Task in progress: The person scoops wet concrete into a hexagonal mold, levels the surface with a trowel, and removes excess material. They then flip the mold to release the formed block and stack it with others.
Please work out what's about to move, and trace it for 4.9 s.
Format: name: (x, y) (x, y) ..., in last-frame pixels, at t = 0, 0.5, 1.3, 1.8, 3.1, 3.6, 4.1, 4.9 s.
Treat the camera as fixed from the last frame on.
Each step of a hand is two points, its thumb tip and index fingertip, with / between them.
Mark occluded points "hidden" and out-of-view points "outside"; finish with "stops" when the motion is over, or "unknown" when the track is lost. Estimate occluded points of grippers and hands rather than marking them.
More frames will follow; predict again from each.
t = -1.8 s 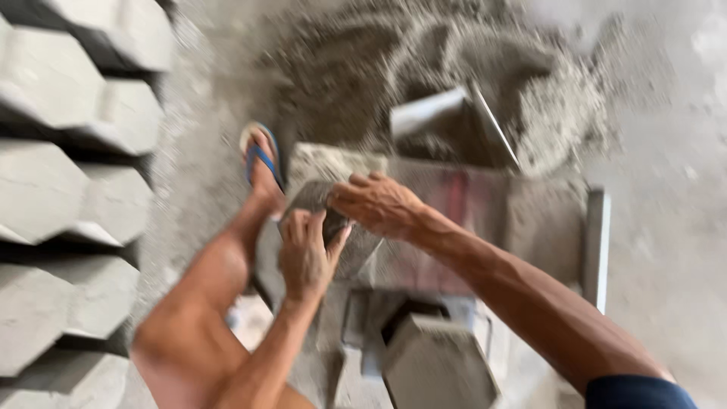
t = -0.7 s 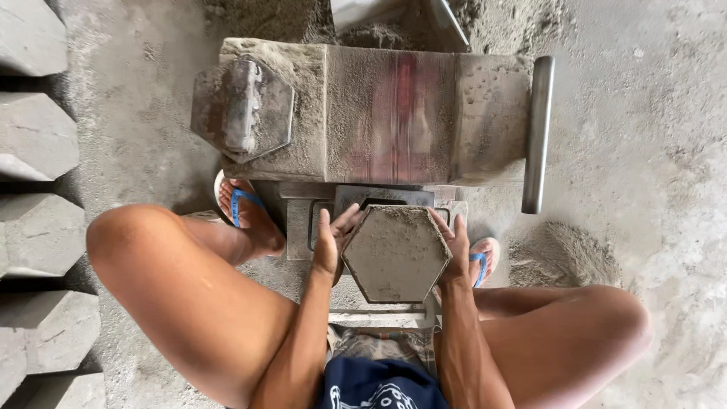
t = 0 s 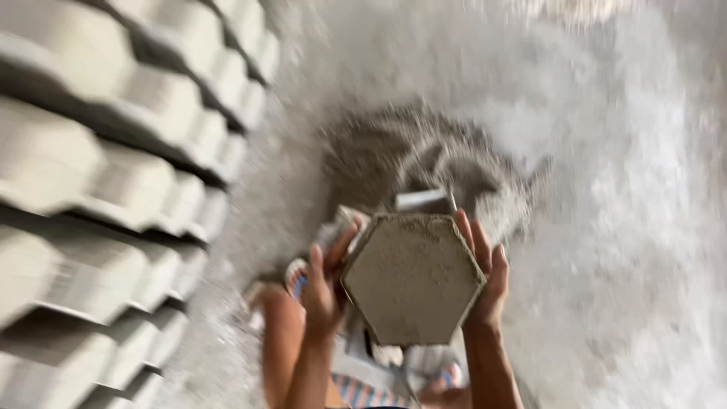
hexagonal concrete block: (412, 278) outside hidden hidden outside outside outside hidden
left hand: (316, 254)/(355, 236) outside unknown
right hand: (501, 254)/(472, 223) outside outside unknown

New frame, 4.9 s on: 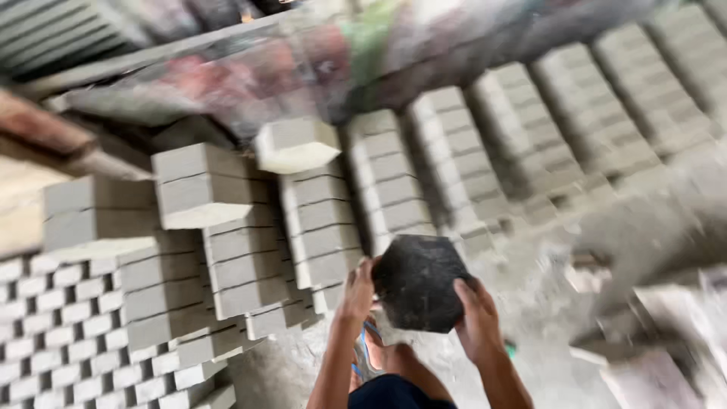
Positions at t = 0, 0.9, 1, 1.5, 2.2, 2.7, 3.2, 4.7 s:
black hexagonal base plate: (421, 283) outside outside outside outside outside stops
steel mold with hexagonal cavity: hidden (693, 358) (693, 358) (693, 358) (693, 358) (693, 358) (693, 358) outside
left hand: (376, 288)/(374, 260) outside outside outside outside outside outside outside
right hand: (458, 302)/(453, 280) outside outside outside outside outside outside outside

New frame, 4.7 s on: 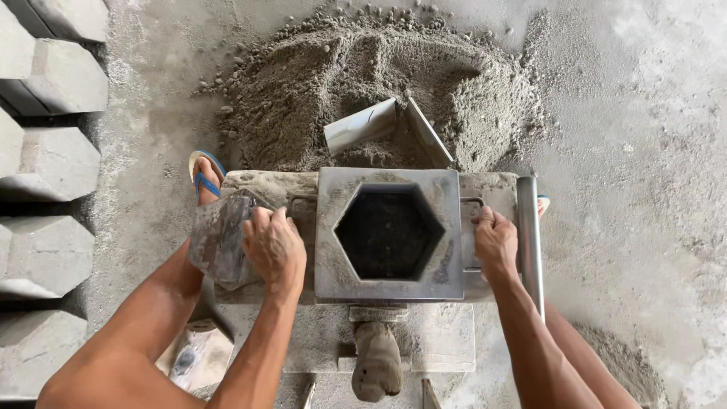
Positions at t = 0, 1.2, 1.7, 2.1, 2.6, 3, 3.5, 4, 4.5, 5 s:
thick metal scraper plate: (360, 125) (344, 82) (294, 127) (325, 110) (343, 75) (354, 122) (359, 139) (359, 162) (367, 77) (344, 107)
thin metal scraper plate: (429, 134) (436, 108) (407, 122) (395, 114) (435, 93) (464, 109) (413, 182) (449, 187) (441, 164) (353, 154)
left hand: (293, 228)/(285, 219) (331, 98)/(331, 102) (278, 120)/(275, 138) (229, 76)/(234, 89) (346, 111)/(343, 126) (351, 155)/(357, 152) (342, 180)/(340, 168) (349, 214)/(351, 201) (350, 113)/(363, 105) (334, 121)/(336, 123)
right hand: (483, 218)/(469, 232) (449, 114)/(448, 111) (413, 129)/(418, 138) (396, 128)/(393, 135) (432, 114)/(431, 122) (462, 146)/(455, 141) (413, 185)/(387, 182) (456, 233)/(446, 191) (451, 174)/(443, 170) (372, 151)/(379, 156)

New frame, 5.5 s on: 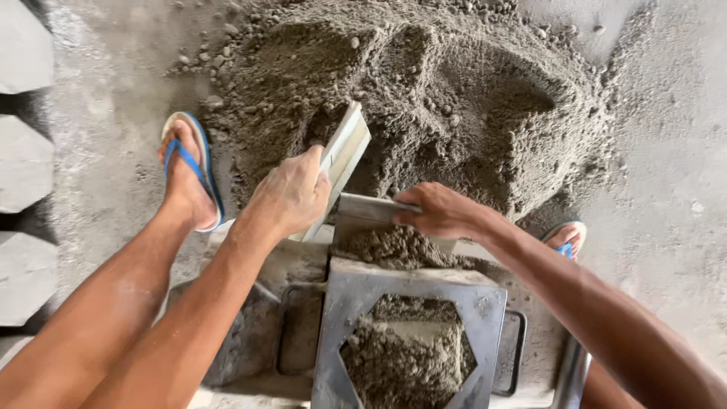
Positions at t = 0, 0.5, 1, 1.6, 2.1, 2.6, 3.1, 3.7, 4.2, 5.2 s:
thick metal scraper plate: (341, 159) (374, 278) (393, 362) (415, 314) (397, 337) (449, 360) (418, 163) (394, 152) stops
thin metal scraper plate: (386, 218) (406, 355) (451, 391) (429, 397) (449, 362) outside (568, 256) (469, 166) stops
left hand: (322, 179)/(320, 157) (334, 352)/(343, 302) outside/(371, 396) (347, 381)/(377, 341) outside/(373, 366) (390, 385)/(412, 355) (388, 192)/(394, 176) (357, 179)/(340, 185) (291, 303)/(285, 301) (155, 401)/(126, 378)
right hand: (400, 222)/(408, 231) (456, 366)/(413, 343) outside/(462, 396) outside/(474, 408) outside/(465, 380) outside (552, 281)/(552, 280) (517, 245)/(531, 235) (529, 367)/(516, 365) outside

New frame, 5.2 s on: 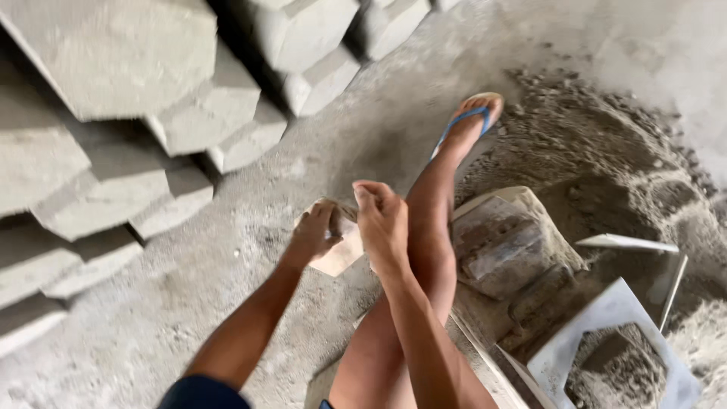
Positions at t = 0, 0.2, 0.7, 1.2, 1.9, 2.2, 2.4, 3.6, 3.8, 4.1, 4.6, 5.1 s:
wooden hexagonal press with handle: (333, 239) (403, 208) outside outside (633, 383) (625, 391) (618, 399) (628, 388) (622, 392) (619, 390) (628, 398) (640, 406)
left hand: (343, 247)/(336, 215) (429, 222)/(418, 178) outside outside (585, 367)/(621, 349) (577, 374)/(604, 353) (577, 374)/(604, 353) (581, 368)/(609, 349) (580, 363)/(612, 348) (573, 369)/(602, 351) outside/(657, 400) outside/(663, 405)
right hand: (371, 197)/(360, 192) (539, 241)/(511, 230) outside outside outside outside outside outside outside outside outside outside

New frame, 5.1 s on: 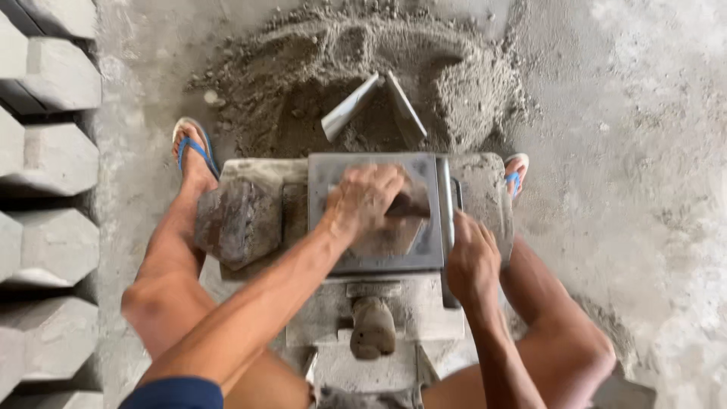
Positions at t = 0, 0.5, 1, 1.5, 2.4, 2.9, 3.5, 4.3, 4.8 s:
steel pipe: (448, 232) (461, 241) stops
wooden hexagonal press with handle: (383, 210) (50, 310) (161, 354) hidden hidden hidden hidden hidden hidden
wide rectangular metal trowel: (625, 395) hidden hidden hidden (632, 370) (481, 296) (642, 403) (463, 240) (382, 151)
left hand: (399, 232)/(389, 196) (96, 304)/(50, 272) (177, 328)/(141, 323) (335, 248)/(299, 212) (683, 352)/(678, 326) (604, 254)/(563, 242) (726, 373)/(688, 346) (369, 208)/(368, 186) (303, 208)/(313, 180)
right hand: (457, 228)/(450, 222) (45, 301)/(61, 273) (92, 345)/(83, 328) (389, 223)/(419, 196) (602, 357)/(601, 364) (470, 306)/(474, 311) (605, 403)/outside (463, 261)/(486, 244) (402, 147)/(391, 141)

